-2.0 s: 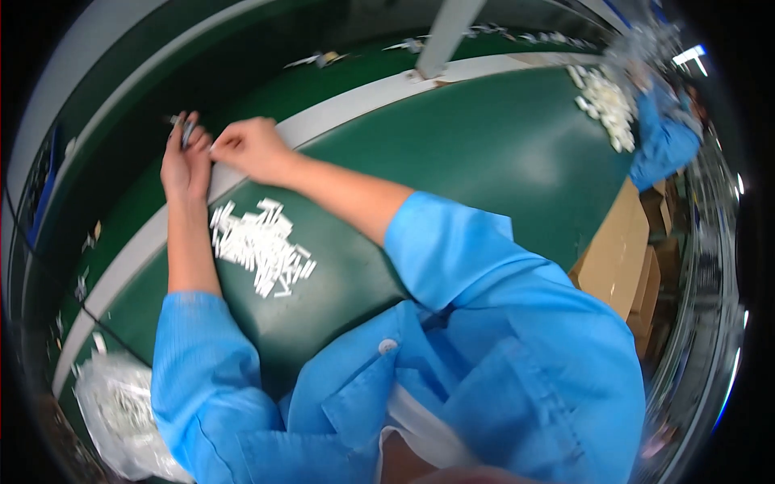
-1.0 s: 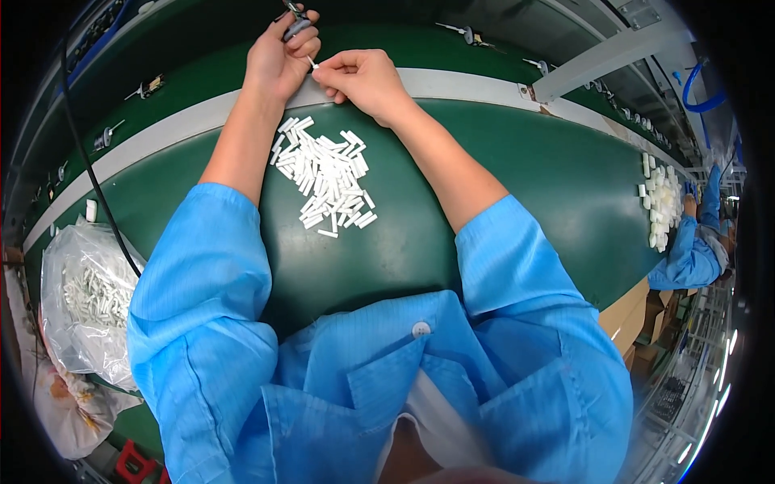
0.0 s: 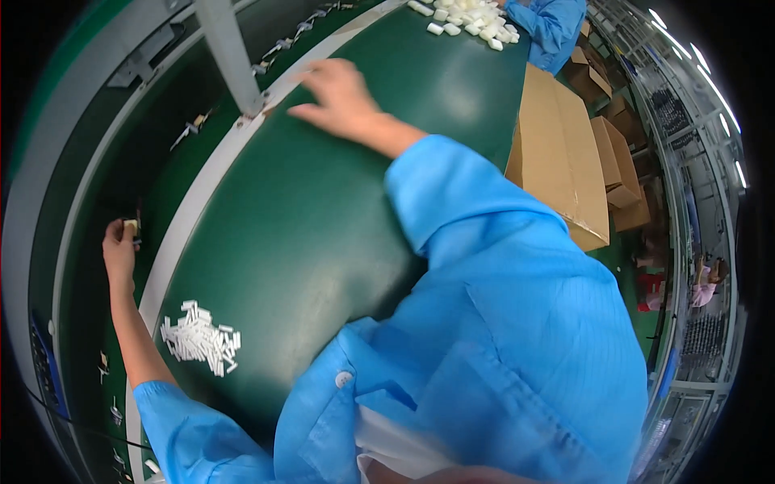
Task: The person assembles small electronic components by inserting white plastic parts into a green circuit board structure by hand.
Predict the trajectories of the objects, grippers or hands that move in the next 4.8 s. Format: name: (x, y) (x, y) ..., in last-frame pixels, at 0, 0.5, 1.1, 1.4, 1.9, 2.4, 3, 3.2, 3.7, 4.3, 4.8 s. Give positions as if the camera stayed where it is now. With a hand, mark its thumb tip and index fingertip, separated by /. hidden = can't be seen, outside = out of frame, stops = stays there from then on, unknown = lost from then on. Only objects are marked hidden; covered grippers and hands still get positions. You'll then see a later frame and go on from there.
circuit board assembly with gray cap: (131, 229) (170, 156) (169, 149) stops
circuit board assembly with gray cap: (103, 362) (103, 362) (103, 362) (103, 362) (103, 362) (105, 332) (111, 289) (101, 258) (109, 268) (117, 271) (120, 256)
white foam block: hidden hidden hidden hidden (198, 260) (162, 285) stops
white foam block: hidden (489, 36) (417, 38) (333, 126) (220, 251) (206, 295) stops
small white tube: (253, 362) (253, 362) (253, 362) (253, 362) (253, 362) (275, 385) (169, 292) (142, 257) (149, 265) (140, 257) (129, 234)
left hand: (128, 223)/(126, 218) (147, 190)/(142, 182) (136, 185)/(123, 183) (122, 280)/(120, 275) (154, 290)/(153, 278) (102, 322)/(98, 311) (106, 286)/(108, 290) (83, 263)/(87, 258) (98, 281)/(102, 274) (100, 275)/(104, 264) (104, 277)/(105, 277)
right hand: (299, 114)/(300, 80) (473, 31)/(496, 33) (400, 43)/(407, 32) (322, 145)/(307, 112) (206, 261)/(186, 228) (269, 388)/(254, 401) (240, 368)/(236, 363) (142, 287)/(136, 279) (148, 285)/(149, 278) (138, 276)/(143, 271) (123, 249)/(128, 250)

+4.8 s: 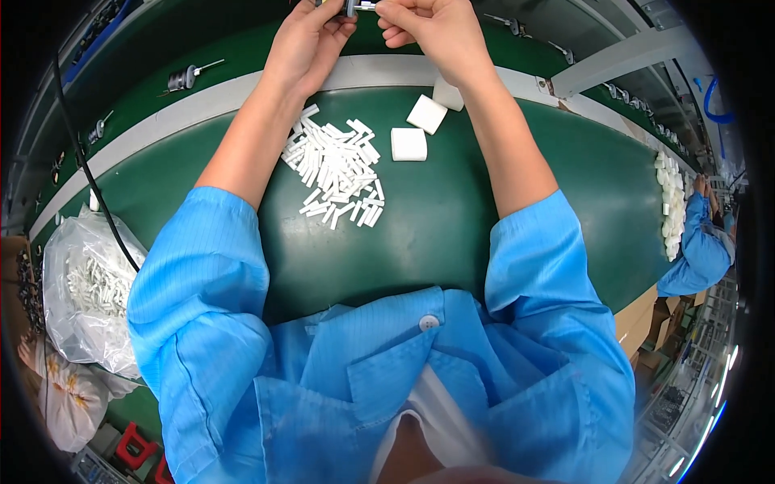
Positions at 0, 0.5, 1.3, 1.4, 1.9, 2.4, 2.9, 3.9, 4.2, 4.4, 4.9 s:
circuit board assembly with gray cap: (345, 6) (359, 15) (361, 18) (345, 23) (263, 1) outside outside outside outside (341, 1) (350, 13)
white foam block: (447, 94) (447, 94) (376, 33) (372, 31) (349, 15) (371, 13) (391, 13) (386, 4) (389, 12) (383, 14) (399, 37)
small white tube: (367, 6) (375, 15) (384, 16) (370, 19) outside outside outside hidden hidden hidden hidden
left hand: outside (344, 5)/(350, 6) (355, 13)/(362, 14) (339, 11)/(349, 10) (267, 2)/outside outside (328, 3)/outside (336, 6)/(346, 3) (331, 4)/outside (329, 4)/outside (338, 12)/(347, 8)
right hand: (379, 6)/(375, 13) (380, 23)/(387, 15) (403, 60)/(407, 53) (398, 58)/(403, 49) (328, 19)/outside (375, 27)/(376, 7) (378, 29)/(379, 14) (398, 9)/(385, 12) (387, 19)/(384, 11) (379, 22)/(381, 9) (406, 35)/(414, 28)

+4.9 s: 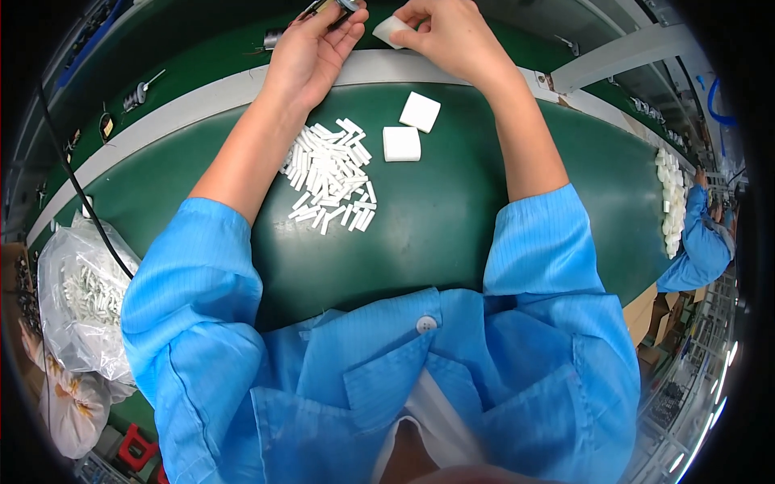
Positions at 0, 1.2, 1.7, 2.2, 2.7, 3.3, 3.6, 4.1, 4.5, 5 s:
circuit board assembly with gray cap: (339, 6) (333, 0) (366, 18) (351, 10) (451, 12) (467, 17) (486, 23) stops
circuit board assembly with gray cap: (274, 39) (274, 39) (274, 39) (274, 39) (274, 39) (366, 28) outside (299, 3) (329, 21) (293, 14)
white foam block: (392, 31) outside (405, 5) (373, 2) outside outside (487, 7) stops
white foam block: (401, 144) (401, 144) (401, 144) (401, 144) (401, 144) (401, 144) (400, 150) (478, 115) (489, 117) (489, 117)
left hand: (327, 6)/(337, 1) (356, 6)/(348, 3) (371, 24)/(365, 18) (363, 18)/(364, 16) (353, 23)/(348, 9) (366, 28)/(377, 2) (359, 1)/outside (302, 15)/(307, 9) (325, 9)/outside (283, 9)/(306, 5)
right hand: (400, 28)/(408, 21) outside outside outside outside (387, 36)/(390, 33) (366, 121)/(369, 97) (463, 123)/(475, 93) (332, 18)/outside (349, 128)/(361, 121)

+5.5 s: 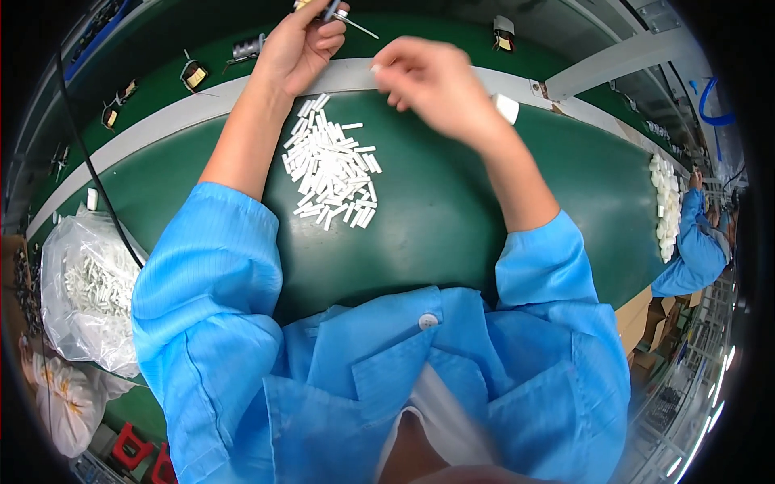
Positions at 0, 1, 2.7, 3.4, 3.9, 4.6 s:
circuit board assembly with gray cap: (322, 8) (285, 28) (355, 20) hidden hidden hidden
circuit board assembly with gray cap: (248, 48) (248, 48) (248, 48) (248, 48) (366, 1) (357, 27)
small white tube: (377, 69) (340, 58) (365, 29) hidden hidden hidden
left hand: outside outside/(286, 15) outside (352, 5)/outside outside (321, 2)/(335, 10)
right hand: (376, 80)/(376, 74) (343, 65)/(350, 58) (366, 49)/(375, 36) (366, 122)/(362, 121) (370, 47)/(370, 39) (386, 47)/(390, 42)

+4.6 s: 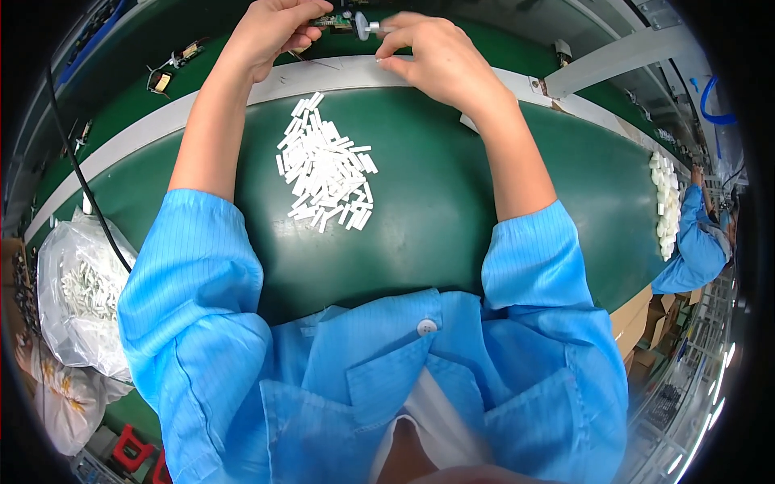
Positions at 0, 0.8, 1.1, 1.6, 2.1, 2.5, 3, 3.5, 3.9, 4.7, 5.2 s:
circuit board assembly with gray cap: (351, 24) (289, 18) (307, 14) (293, 14) (291, 14) (319, 16) (291, 6) hidden hidden hidden hidden
circuit board assembly with gray cap: (322, 45) (322, 45) (322, 45) (322, 45) (322, 45) (322, 45) (322, 45) (322, 45) (399, 38) (306, 26) (329, 29)
small white tube: hidden (339, 69) (347, 45) (327, 64) (327, 65) (342, 28) hidden hidden hidden hidden hidden
small white tube: hidden hidden hidden hidden hidden hidden hidden hidden hidden (336, 59) (350, 36)
left hand: outside/(329, 7) outside outside outside outside (299, 10)/(318, 8) outside (382, 6)/outside (392, 32)/(393, 21) (301, 1)/(317, 4) (315, 19)/(330, 15)
right hand: (380, 44)/(385, 39) (343, 72)/(342, 66) (351, 55)/(351, 48) (326, 72)/(329, 70) (329, 74)/(330, 78) (348, 39)/(346, 41) (334, 71)/(326, 63) (330, 105)/(303, 96) (339, 116)/(330, 112) (338, 66)/(341, 68) (359, 46)/(364, 44)

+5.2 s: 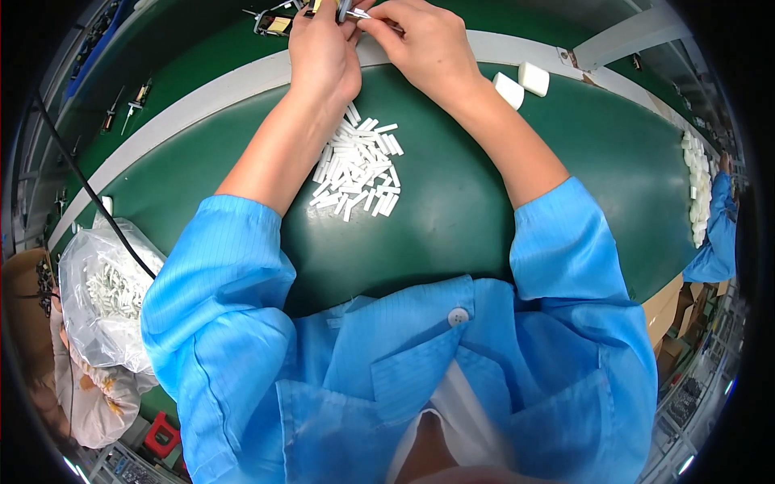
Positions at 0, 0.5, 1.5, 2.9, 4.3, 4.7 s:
circuit board assembly with gray cap: (274, 24) (274, 24) (316, 26) outside outside (300, 7)
small white tube: hidden hidden (335, 79) (368, 9) hidden hidden
left hand: (321, 0)/outside outside outside outside outside outside
right hand: (371, 23)/(377, 20) (336, 80)/(320, 72) (360, 104)/(359, 103) (377, 15)/(380, 12) (352, 77)/(343, 64) (351, 49)/(356, 44)

